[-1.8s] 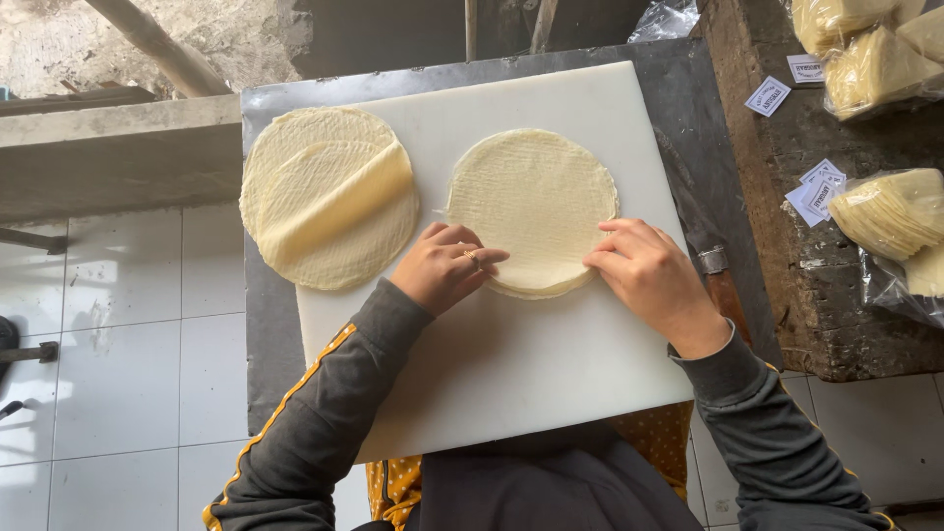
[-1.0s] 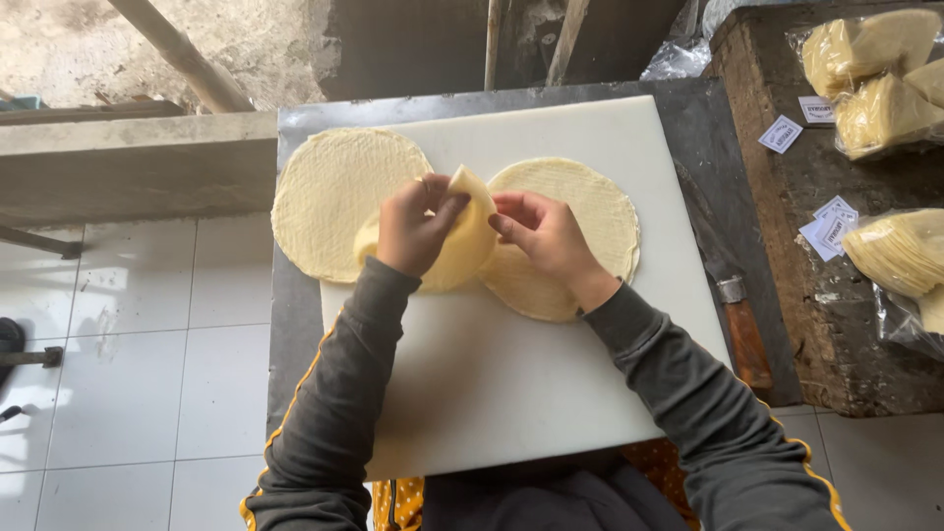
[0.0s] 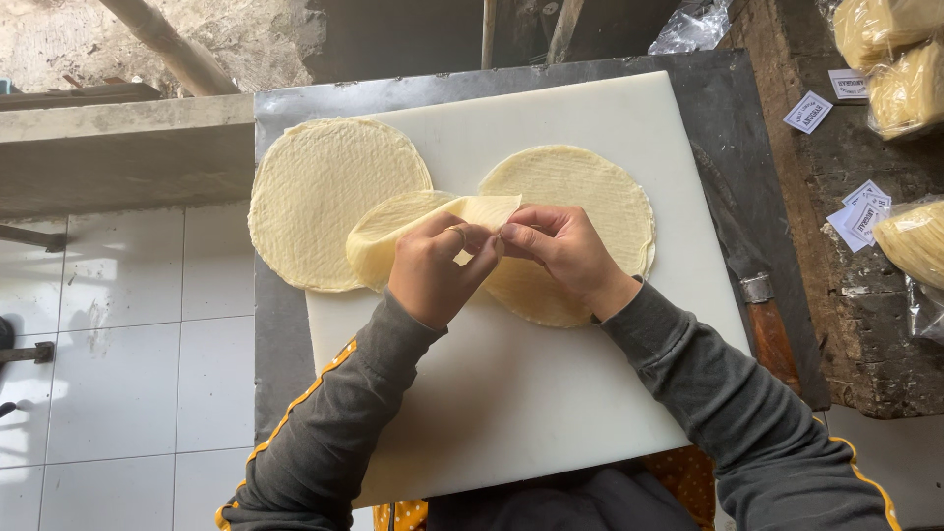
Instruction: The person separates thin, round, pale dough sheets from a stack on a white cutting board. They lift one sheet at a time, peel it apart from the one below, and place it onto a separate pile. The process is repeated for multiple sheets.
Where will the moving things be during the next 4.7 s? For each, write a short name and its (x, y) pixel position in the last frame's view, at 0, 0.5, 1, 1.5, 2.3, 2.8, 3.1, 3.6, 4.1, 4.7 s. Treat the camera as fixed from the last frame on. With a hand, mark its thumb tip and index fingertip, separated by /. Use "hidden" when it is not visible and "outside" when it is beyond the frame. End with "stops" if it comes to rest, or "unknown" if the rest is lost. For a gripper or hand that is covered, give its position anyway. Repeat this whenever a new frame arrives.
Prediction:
thin round dough sheet: (440, 233) (445, 236) (441, 240) (440, 240) (450, 238) (488, 253) (531, 201) (583, 186) (603, 142) (618, 178)
thin round dough sheet: (425, 236) (427, 241) (424, 245) (423, 243) (431, 242) (474, 256) (519, 201) (564, 186) (572, 141) (597, 173)
left hand: (494, 242)/(487, 238) (477, 237)/(473, 232) (503, 250)/(482, 241) (479, 232)/(467, 232) (474, 229)/(473, 213) (468, 243)/(474, 233) (490, 181)/(491, 171) (553, 137)/(574, 125) (572, 110)/(545, 98) (597, 114)/(556, 97)
right hand: (511, 230)/(498, 237) (512, 233)/(503, 235) (502, 246)/(502, 249) (513, 231)/(509, 231) (491, 240)/(491, 229) (498, 255)/(491, 234) (529, 160)/(529, 143) (587, 147)/(572, 133) (599, 116)/(611, 98) (611, 126)/(597, 97)

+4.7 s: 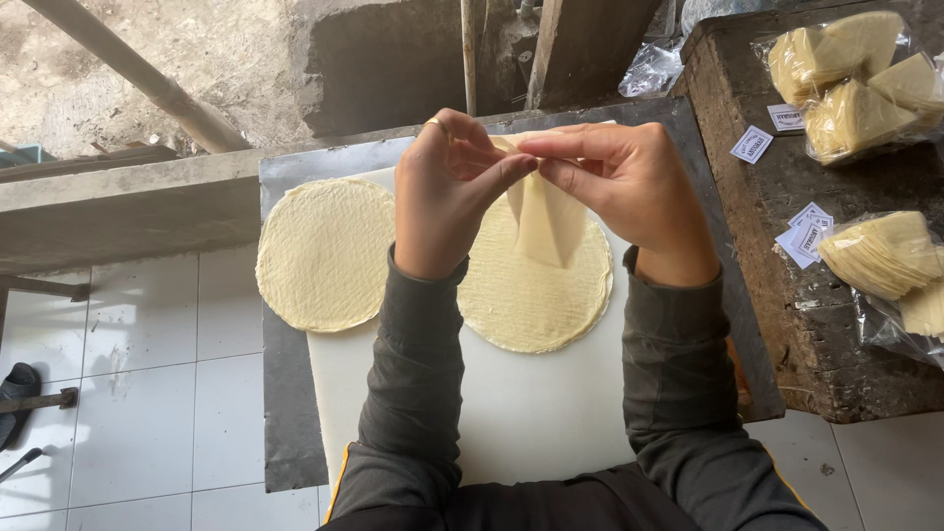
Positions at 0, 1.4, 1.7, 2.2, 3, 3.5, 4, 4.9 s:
thin round dough sheet: (549, 207) (522, 184) (546, 211) (548, 170) (536, 165) (542, 140) (533, 191) (570, 180)
thin round dough sheet: (531, 204) (501, 185) (520, 212) (490, 146) (490, 161) (473, 133) (485, 183) (488, 178)
left hand: (528, 155)/(497, 142) (497, 144)/(502, 113) (535, 155)/(514, 123) (491, 130)/(476, 124) (479, 101)/(479, 105) (441, 99)/(442, 103) (480, 136)/(491, 133) (442, 119)/(453, 116)
right hand: (544, 164)/(530, 141) (530, 148)/(525, 124) (531, 133)/(533, 137) (570, 99)/(566, 119) (557, 122)/(556, 121) (564, 114)/(572, 117) (543, 135)/(538, 132) (597, 102)/(583, 105)

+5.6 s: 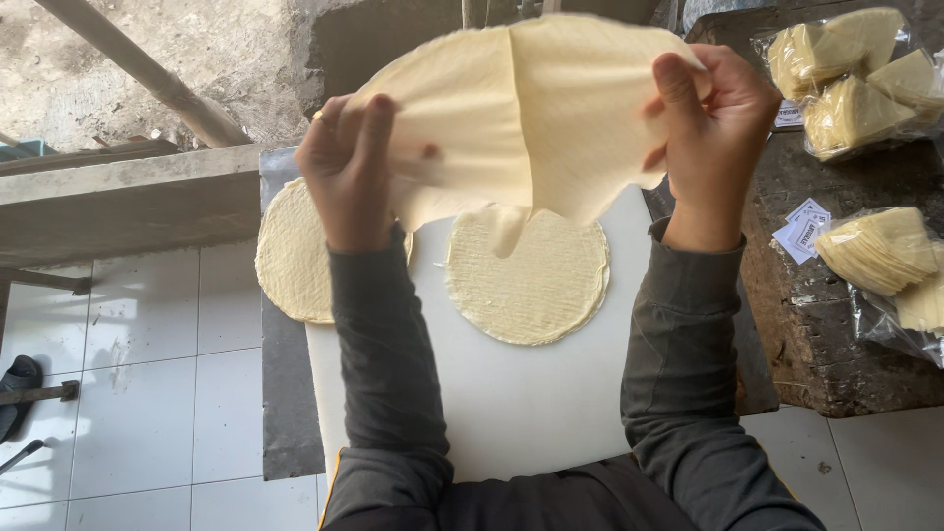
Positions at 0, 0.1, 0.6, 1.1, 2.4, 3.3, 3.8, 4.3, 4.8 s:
thin round dough sheet: (602, 118) (604, 115) (654, 161) (513, 328) (533, 259) (534, 299) (534, 299) hidden hidden
thin round dough sheet: (440, 130) (429, 141) (365, 255) (332, 270) (371, 248) (472, 294) (525, 220) (527, 245) (527, 243)
left hand: (379, 99)/(383, 96) (349, 117)/(356, 119) (314, 213)/(293, 216) (482, 346)/(486, 237) (392, 193)/(381, 177) (464, 296)/(446, 243) (480, 263)/(473, 221) (481, 305)/(486, 298) (489, 306)/(486, 288)
right hand: (669, 67)/(658, 69) (683, 65)/(672, 65) (691, 83)/(686, 86) (540, 295)/(532, 282) (550, 227)/(549, 217) (528, 280)/(535, 253) (581, 234)/(593, 232) (602, 282)/(593, 279) (605, 280)/(594, 268)

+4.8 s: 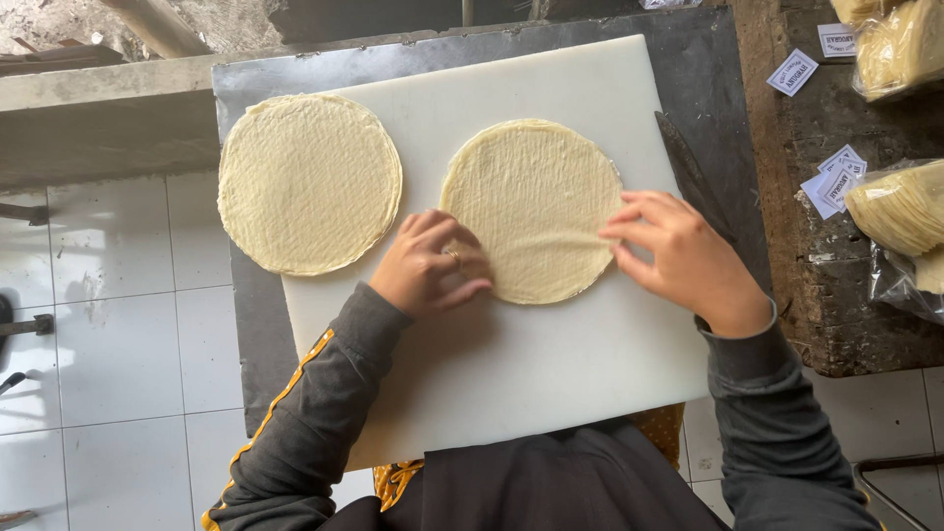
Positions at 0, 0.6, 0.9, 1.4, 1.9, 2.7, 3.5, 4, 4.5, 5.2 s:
stack of round dough sheets: (310, 184) (310, 184) (310, 184) (310, 184) (338, 188) (338, 258) (323, 252) stops
thin round dough sheet: hidden (308, 192) (308, 192) (324, 197) (320, 188) outside (513, 230) (508, 235) (507, 243) (517, 241)
thin round dough sheet: hidden hidden hidden (318, 198) (310, 187) outside (509, 231) (504, 235) (504, 244) (514, 241)
left hand: (485, 278)/(482, 258) (452, 234)/(433, 200) (392, 212)/(385, 214) (406, 210)/(389, 210) (276, 191)/(273, 194) outside (529, 277)/(520, 231) (529, 281)/(515, 255) (548, 319)/(531, 274) (524, 301)/(530, 305)
right hand: (615, 251)/(604, 236) (506, 245)/(511, 171) (494, 226)/(503, 182) (424, 196)/(417, 193) (421, 206)/(399, 197) (414, 239)/(402, 225) (576, 269)/(538, 213) (578, 259)/(549, 226) (572, 296)/(556, 288) (548, 303)/(540, 283)

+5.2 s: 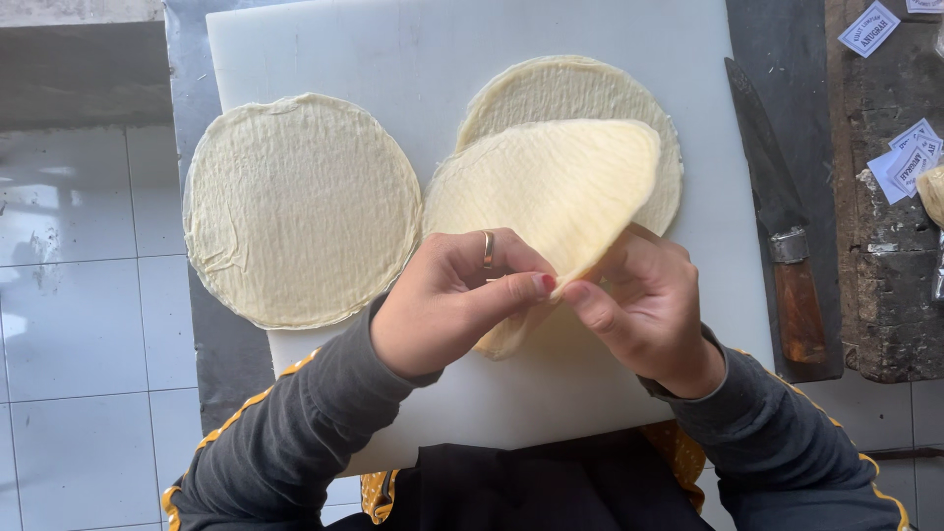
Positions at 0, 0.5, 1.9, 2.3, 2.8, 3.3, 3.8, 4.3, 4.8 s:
thin round dough sheet: (538, 207) (528, 198) (579, 213) (605, 188) (549, 115) (273, 205) stops
thin round dough sheet: (534, 207) (513, 191) (477, 206) (377, 206) outside outside (507, 200) (510, 185) (530, 170)
left hand: (542, 283)/(548, 287) (507, 226)/(499, 226) (469, 194)/(471, 153) (318, 204)/(312, 142) outside (64, 461)/outside (469, 190)/(472, 111) (450, 168)/(426, 149) (490, 196)/(497, 187)
right hand: (571, 287)/(560, 260) (559, 239)/(572, 247) (589, 192)/(577, 161) (666, 154)/(667, 113) (530, 113)/(514, 54) (361, 183)/(335, 116) (537, 191)/(512, 111) (498, 242)/(508, 198) (516, 223)/(530, 205)

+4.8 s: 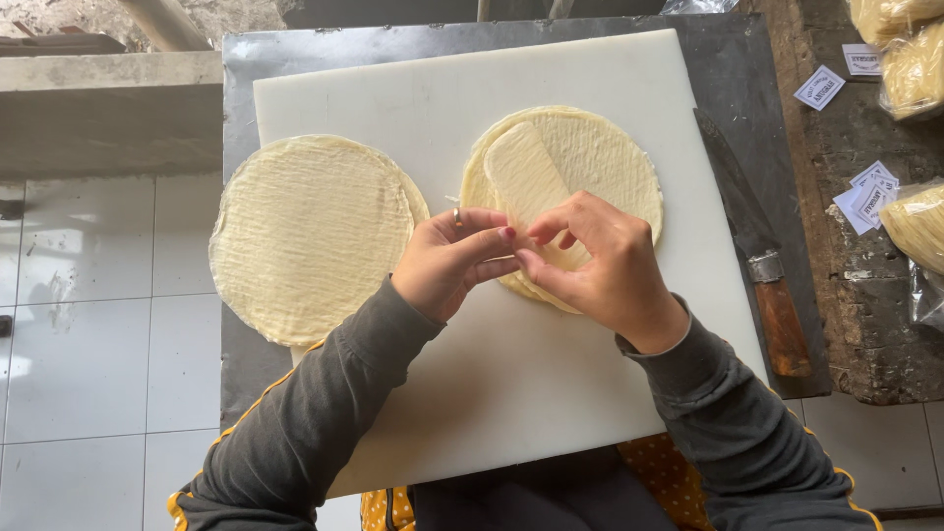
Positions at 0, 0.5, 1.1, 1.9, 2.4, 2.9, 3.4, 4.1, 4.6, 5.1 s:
thin round dough sheet: (534, 207) (545, 219) (541, 223) (539, 231) (533, 236) (539, 247) (546, 242) (537, 261) (542, 262) (542, 271)
left hand: (500, 229)/(505, 222) (520, 248)/(528, 255) (519, 249)/(515, 253) (506, 246)/(509, 238) (509, 231)/(503, 225) (496, 229)/(500, 214) (505, 235)/(500, 220) (522, 264)/(527, 220) (503, 250)/(547, 216) (523, 258)/(535, 226)
right hand: (523, 250)/(534, 234) (537, 249)/(546, 240) (543, 236)/(546, 240) (549, 234)/(555, 226) (539, 239)/(538, 235) (553, 226)/(566, 224) (555, 223)/(566, 212) (551, 241)/(543, 230) (556, 224)/(571, 214) (546, 248)/(542, 228)

